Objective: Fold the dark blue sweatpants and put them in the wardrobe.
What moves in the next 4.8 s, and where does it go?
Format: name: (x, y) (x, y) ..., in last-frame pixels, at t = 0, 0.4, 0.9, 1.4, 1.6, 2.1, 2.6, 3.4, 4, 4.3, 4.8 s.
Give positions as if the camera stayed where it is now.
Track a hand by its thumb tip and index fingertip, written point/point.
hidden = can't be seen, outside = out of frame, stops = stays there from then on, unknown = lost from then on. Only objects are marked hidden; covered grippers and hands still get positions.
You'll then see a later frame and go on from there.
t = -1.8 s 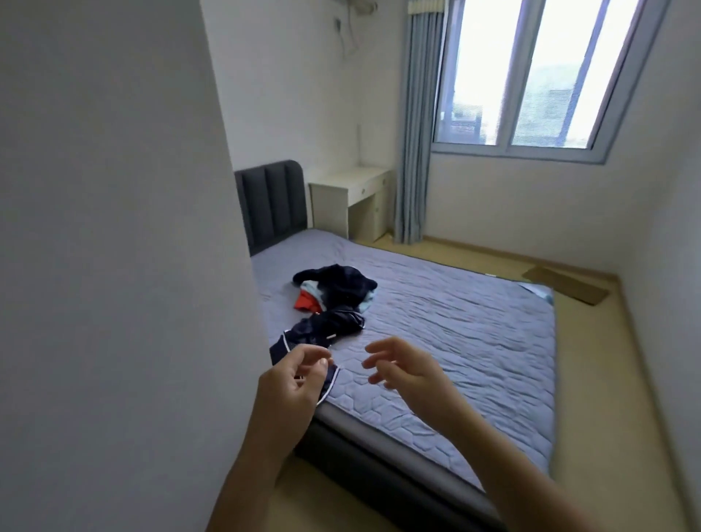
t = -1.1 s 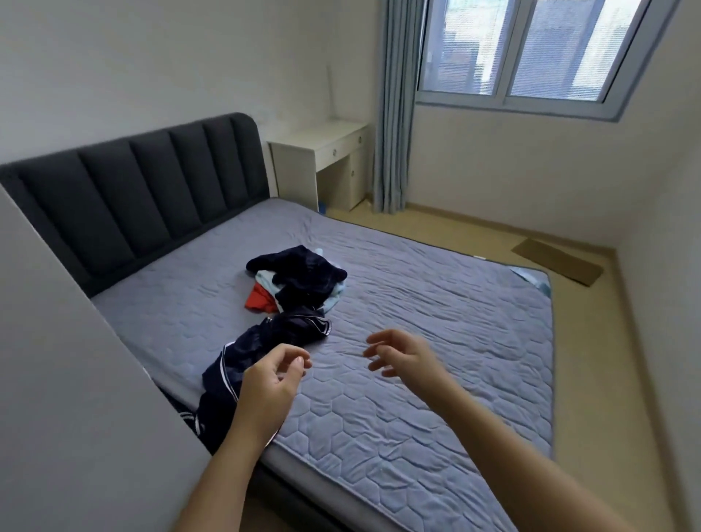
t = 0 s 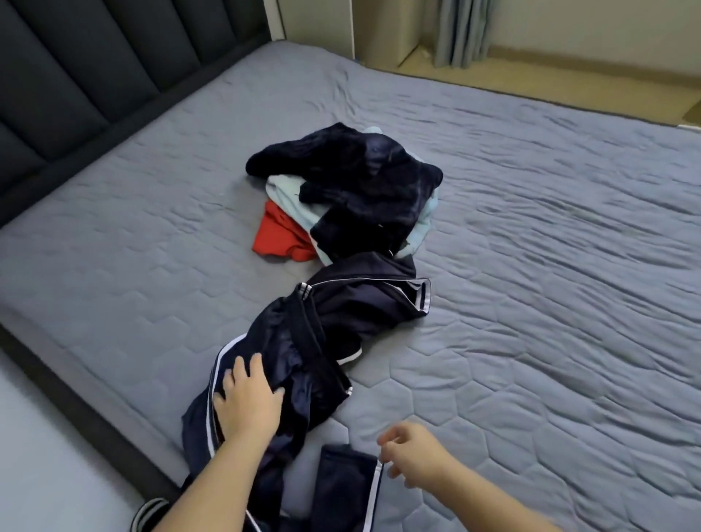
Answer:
navy sweatpants with white side stripes: (287, 389) (309, 377) outside hidden hidden hidden hidden hidden hidden hidden hidden
left hand: (278, 384)/(252, 351) (280, 346)/(292, 367) unknown
right hand: (389, 449)/(379, 447) (390, 414)/(389, 396) unknown

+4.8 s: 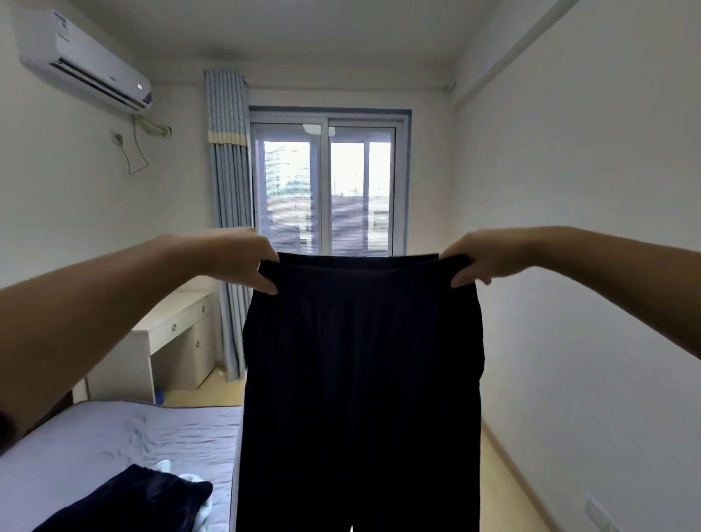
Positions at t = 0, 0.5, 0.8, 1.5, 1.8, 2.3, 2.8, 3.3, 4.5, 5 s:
navy sweatpants with white side stripes: (361, 400) (353, 378) (354, 372) (356, 370) (365, 397) (360, 438) (363, 457) (380, 489) (387, 499) (381, 491)
left hand: (275, 288)/(271, 281) (270, 235)/(262, 233) (274, 223)/(260, 223) (289, 252)/(279, 257) (345, 313)/(338, 318) (349, 370)/(351, 377) (359, 383)/(373, 386) (361, 415)/(356, 385) (342, 395)/(343, 393) (331, 419)/(318, 413)
right hand: (450, 281)/(447, 282) (441, 237)/(439, 230) (445, 233)/(444, 231) (419, 264)/(419, 267) (372, 314)/(373, 318) (364, 387)/(357, 378) (368, 404)/(370, 383) (401, 390)/(391, 367) (425, 412)/(423, 402) (413, 395)/(401, 386)

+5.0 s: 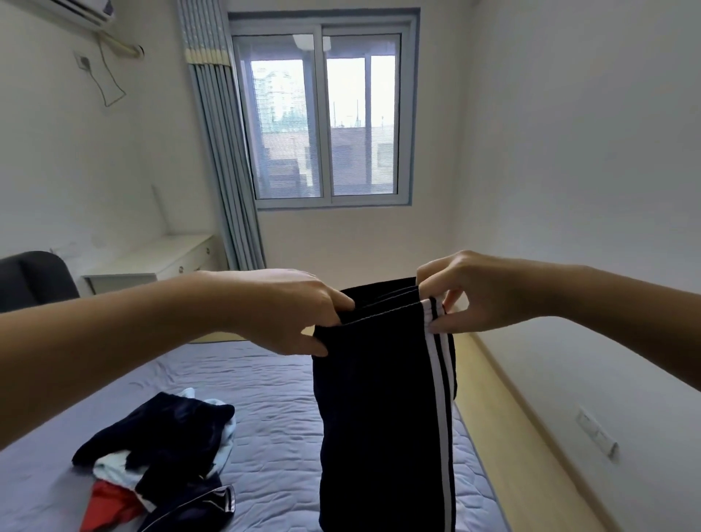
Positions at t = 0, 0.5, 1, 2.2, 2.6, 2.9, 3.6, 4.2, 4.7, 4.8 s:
navy sweatpants with white side stripes: (386, 417) (384, 406) (375, 378) (354, 253) (358, 341) (367, 357) (348, 267) (361, 402) outside outside
left hand: (331, 349)/(318, 343) (343, 322)/(345, 314) (345, 272)/(360, 235) (329, 170)/(326, 176) (325, 267)/(326, 266) (322, 239)/(327, 238) (319, 139)/(327, 131) (330, 380)/(341, 373) outside outside
right hand: (420, 322)/(407, 314) (435, 328)/(431, 322) (418, 282)/(400, 249) (388, 183)/(386, 175) (376, 264)/(375, 259) (377, 232)/(379, 223) (387, 143)/(383, 136) (398, 380)/(393, 372) outside outside

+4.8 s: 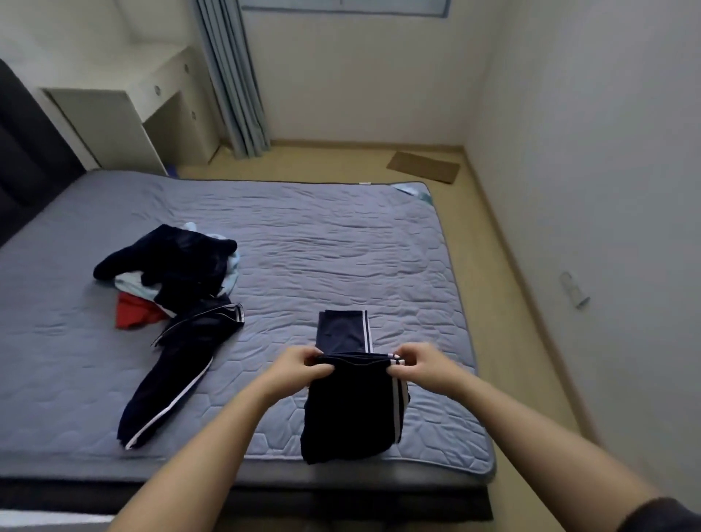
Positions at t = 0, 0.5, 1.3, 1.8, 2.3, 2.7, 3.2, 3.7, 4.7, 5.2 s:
navy sweatpants with white side stripes: (352, 397) (345, 348) (346, 380) (345, 409) (346, 417) (345, 384) (345, 396) (346, 396) (333, 409) (302, 479)
left hand: (328, 368)/(329, 372) (335, 297)/(333, 296) (314, 409)/(314, 417) (318, 463)/(310, 466) (317, 441)/(319, 433) (312, 362)/(313, 364) (340, 398)/(336, 378) (321, 389)/(315, 400) (302, 399)/(302, 406) (247, 525)/(252, 527)
right hand: (389, 368)/(389, 367) (365, 297)/(366, 296) (374, 411)/(375, 419) (375, 462)/(375, 463) (389, 434)/(379, 424) (375, 354)/(374, 353) (351, 402)/(352, 382) (374, 384)/(378, 389) (357, 382)/(351, 394) (321, 424)/(320, 431)

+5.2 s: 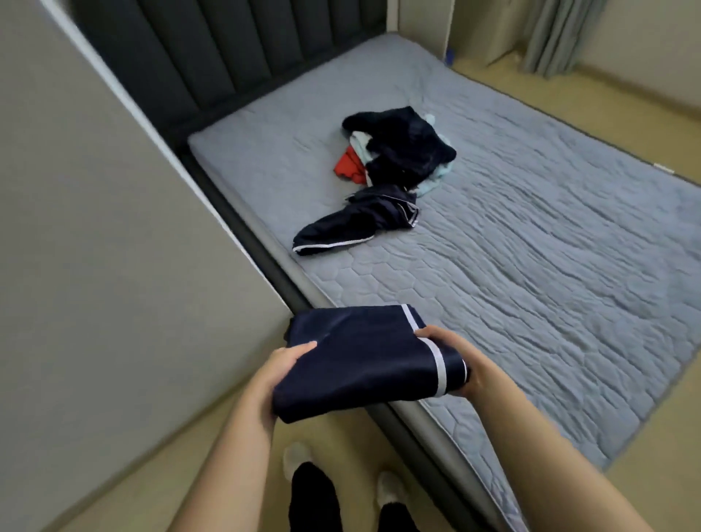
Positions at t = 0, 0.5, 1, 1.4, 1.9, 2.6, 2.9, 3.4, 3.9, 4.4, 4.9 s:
navy sweatpants with white side stripes: (368, 359) outside hidden hidden hidden hidden hidden hidden hidden hidden hidden
left hand: (317, 345)/(319, 350) outside unknown
right hand: (412, 336)/(406, 343) outside unknown

